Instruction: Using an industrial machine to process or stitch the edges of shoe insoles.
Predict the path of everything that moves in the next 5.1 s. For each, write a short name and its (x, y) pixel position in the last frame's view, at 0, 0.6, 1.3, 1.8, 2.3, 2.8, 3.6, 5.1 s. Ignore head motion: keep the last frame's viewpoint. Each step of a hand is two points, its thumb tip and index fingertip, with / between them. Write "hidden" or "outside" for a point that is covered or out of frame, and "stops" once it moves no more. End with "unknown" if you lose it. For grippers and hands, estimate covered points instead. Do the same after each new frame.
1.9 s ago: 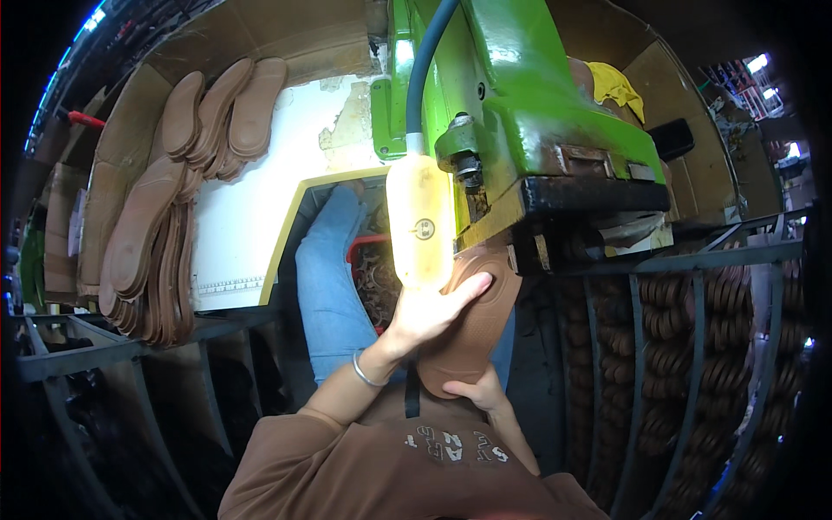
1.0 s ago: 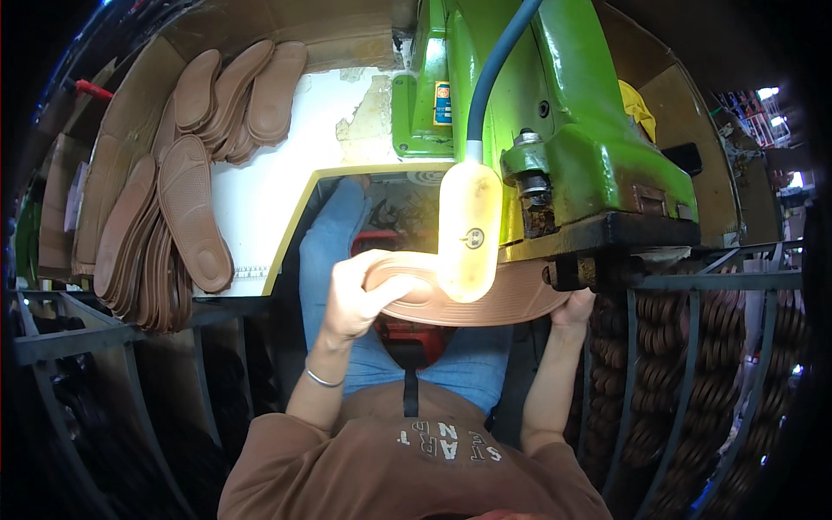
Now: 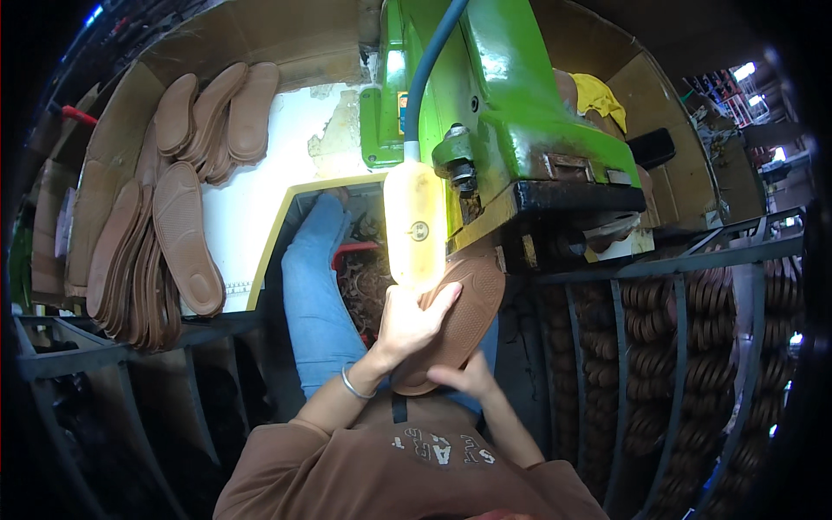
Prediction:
stack of brown insoles: (452, 318) (488, 306) (402, 315) (442, 299) (416, 323) (474, 320) (500, 306) (613, 167)
left hand: (454, 289)/(451, 277) (431, 299)/(429, 281) (352, 349)/(339, 337) (446, 300)/(431, 274) (409, 324)/(397, 310) (450, 296)/(445, 276) (452, 292)/(442, 280) (589, 220)/(579, 212)
right hand: (435, 366)/(439, 336) (565, 298)/(566, 287) (429, 278)/(448, 245) (524, 262)/(526, 255) (447, 271)/(453, 262) (499, 363)/(501, 353) (555, 311)/(556, 306) (599, 270)/(603, 273)

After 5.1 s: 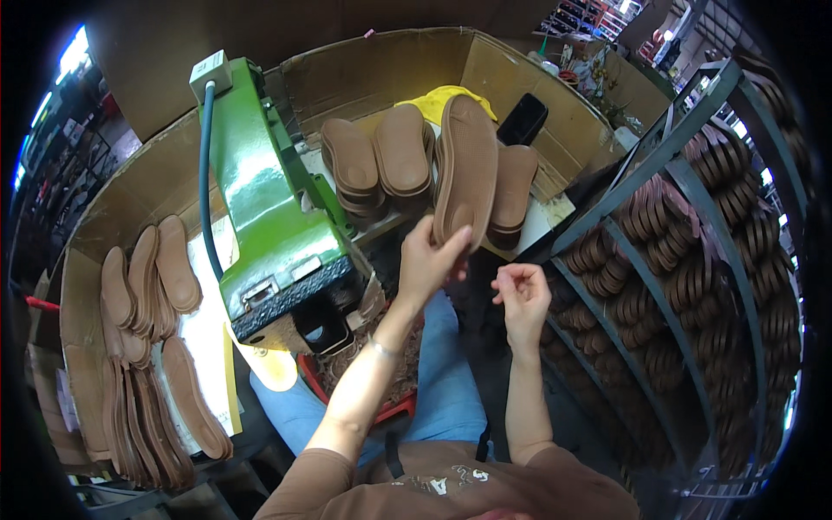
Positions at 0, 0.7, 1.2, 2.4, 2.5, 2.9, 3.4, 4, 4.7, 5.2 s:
stack of brown insoles: (194, 396) (194, 396) (181, 426) (407, 378) (410, 377) (397, 381) (423, 368) (362, 365) (357, 368) (341, 388)
left hand: (466, 234)/(458, 230) (233, 433)/(196, 433) (210, 453)/(215, 467) (385, 355)/(378, 339) (382, 359)/(375, 341) (387, 336)/(382, 341) (375, 353)/(374, 352) (313, 382)/(305, 369) (332, 392)/(322, 377) (319, 399)/(301, 400)
right hand: (502, 272)/(509, 271) (456, 230)/(468, 208) (356, 390)/(353, 379) (453, 418)/(446, 401) (466, 406)/(463, 385) (425, 431)/(420, 411) (487, 387)/(489, 366) (440, 313)/(447, 291) (410, 327)/(414, 311) (397, 329)/(398, 303)

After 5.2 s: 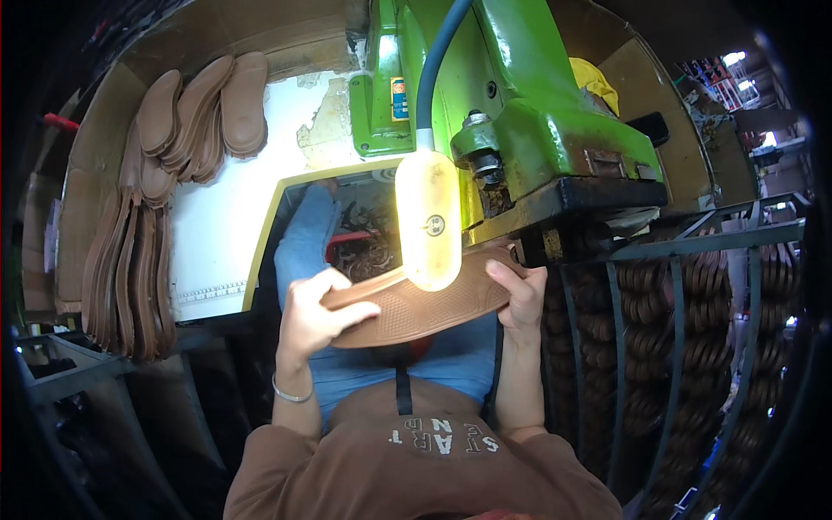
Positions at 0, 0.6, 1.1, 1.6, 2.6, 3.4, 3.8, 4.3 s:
stack of brown insoles: (419, 305) (451, 308) (497, 314) (412, 278) (499, 299) (424, 284) (398, 311) (620, 269)
left hand: (374, 308)/(349, 302) (444, 274)/(439, 258) (446, 294)/(444, 273) (352, 268)/(341, 249) (475, 278)/(471, 260) (352, 268)/(349, 249) (340, 339)/(326, 331) (400, 312)/(403, 306)
right hand: (494, 264)/(505, 238) (431, 343)/(435, 316) (554, 340)/(560, 323) (510, 254)/(517, 229) (550, 329)/(541, 318) (531, 247)/(522, 237) (439, 264)/(446, 244) (689, 285)/(706, 285)

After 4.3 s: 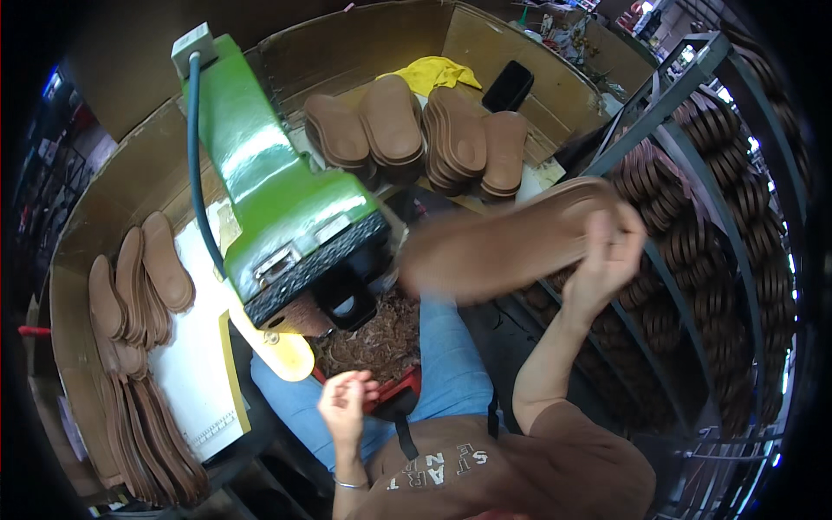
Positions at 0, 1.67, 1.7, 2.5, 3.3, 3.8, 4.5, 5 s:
stack of brown insoles: (166, 261) (354, 381) (364, 379) (410, 364) (376, 351) (389, 380) (450, 331) (422, 345)
left hand: (357, 380)/(358, 373) (295, 423)/(259, 384) (305, 419)/(273, 376) (373, 340)/(367, 330) (306, 383)/(294, 367) (368, 373)/(360, 348) (383, 347)/(367, 325) (378, 327)/(368, 323)
right hand: (590, 213)/(613, 197) (398, 370)/(376, 348) (403, 387)/(380, 363) (437, 414)/(426, 393) (423, 298)/(426, 278) (350, 331)/(345, 290) (509, 314)/(507, 298) (444, 380)/(433, 363)

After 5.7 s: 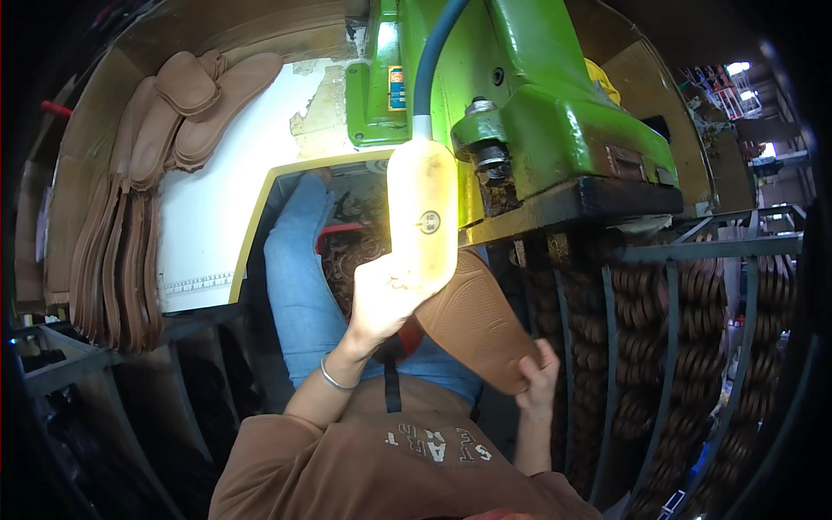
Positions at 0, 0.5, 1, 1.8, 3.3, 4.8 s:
stack of brown insoles: (477, 321) (486, 287) (382, 287) (450, 315) (623, 177) hidden
stack of brown insoles: (225, 107) (225, 107) (225, 107) (225, 107) (225, 107) (424, 307)
left hand: (436, 281)/(432, 266) (422, 275)/(417, 250) (296, 273)/(287, 261) (459, 273)/(451, 257) (238, 138)/(216, 121) (397, 314)/(395, 240)
right hand: (522, 360)/(525, 344) (577, 252)/(577, 229) (459, 268)/(473, 224) (443, 342)/(455, 307) (626, 186)/(642, 187) (450, 348)/(452, 326)

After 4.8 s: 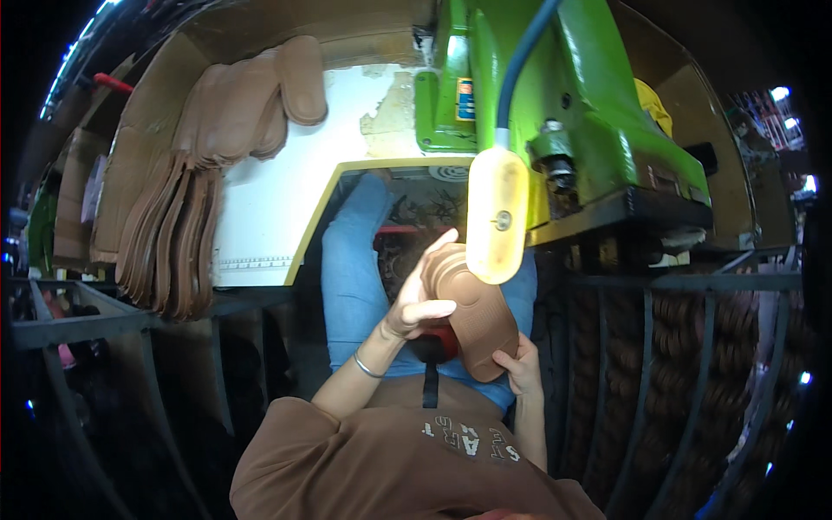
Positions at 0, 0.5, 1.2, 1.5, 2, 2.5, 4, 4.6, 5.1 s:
stack of brown insoles: (473, 312) (496, 310) (547, 306) (514, 289) (447, 308) (487, 320) (445, 313) (373, 191) (377, 91)
stack of brown insoles: (303, 81) (303, 81) (303, 81) (303, 81) (303, 81) (303, 81) (303, 81) (303, 81) (296, 176)
left hand: (451, 311)/(456, 242) (533, 272)/(526, 266) (505, 291)/(502, 267) (465, 278)/(464, 252) (380, 325)/(384, 309) (486, 286)/(486, 265) (395, 335)/(378, 327) (292, 119)/(283, 124) (206, 232)/(179, 224)
right hand: (493, 354)/(498, 333) (460, 358)/(460, 336) (602, 323)/(613, 310) (595, 279)/(605, 263) (511, 272)/(527, 233) (466, 359)/(468, 337) (483, 266)/(502, 241) (450, 238)/(435, 226) (410, 241)/(406, 217)

